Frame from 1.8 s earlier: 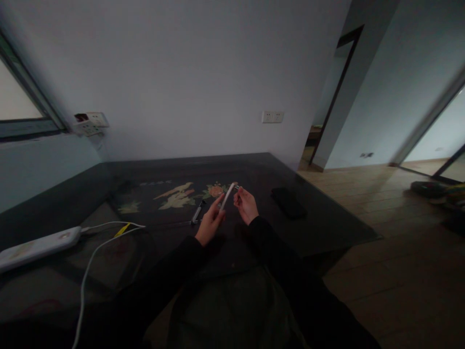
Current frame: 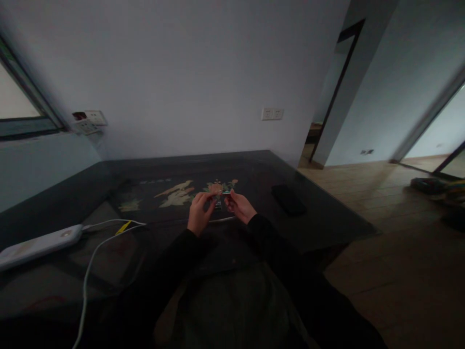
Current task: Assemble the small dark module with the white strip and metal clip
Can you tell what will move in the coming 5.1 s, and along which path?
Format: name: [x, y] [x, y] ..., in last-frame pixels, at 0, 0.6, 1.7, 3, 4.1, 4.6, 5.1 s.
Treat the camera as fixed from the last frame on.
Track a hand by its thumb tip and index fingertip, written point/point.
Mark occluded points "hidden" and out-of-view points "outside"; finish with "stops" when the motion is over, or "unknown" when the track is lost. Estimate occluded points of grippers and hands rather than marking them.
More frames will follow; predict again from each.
white flat strip: [221, 219] [221, 219] [221, 219] [221, 219] [214, 221] [219, 213] [235, 196]
small metal clip: [227, 194] [220, 200] [221, 207] [216, 206] stops
small dark stick-shaped module: hidden hidden hidden hidden [199, 205] [196, 194] [197, 193]
left hand: [215, 201]/[217, 196] [217, 202]/[216, 200] [220, 210]/[222, 202] [220, 207]/[218, 199] [202, 192]/[205, 193] [194, 190]/[205, 196] [194, 190]/[206, 194]
right hand: [231, 190]/[222, 197] [224, 195]/[217, 205] [222, 205]/[226, 208] [221, 201]/[223, 206] [225, 219]/[225, 214] [224, 213]/[224, 213] [239, 189]/[234, 191]

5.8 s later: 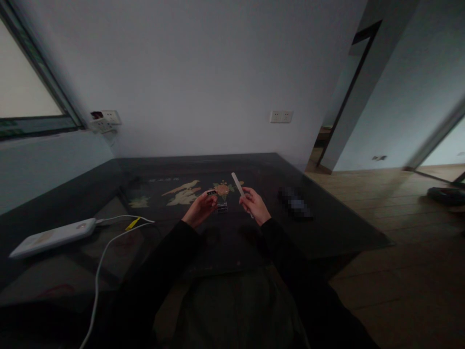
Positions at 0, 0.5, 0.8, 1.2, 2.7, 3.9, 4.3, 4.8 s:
white flat strip: [241, 192] [228, 193] [223, 195] [223, 195] [222, 196] [223, 196] [219, 200] [220, 199]
right hand: [240, 197]/[241, 190] [233, 204]/[229, 190] [229, 206]/[224, 194] [230, 205]/[224, 194] [228, 208]/[222, 196] [229, 207]/[223, 195] [226, 212]/[221, 200] [227, 212]/[221, 200]

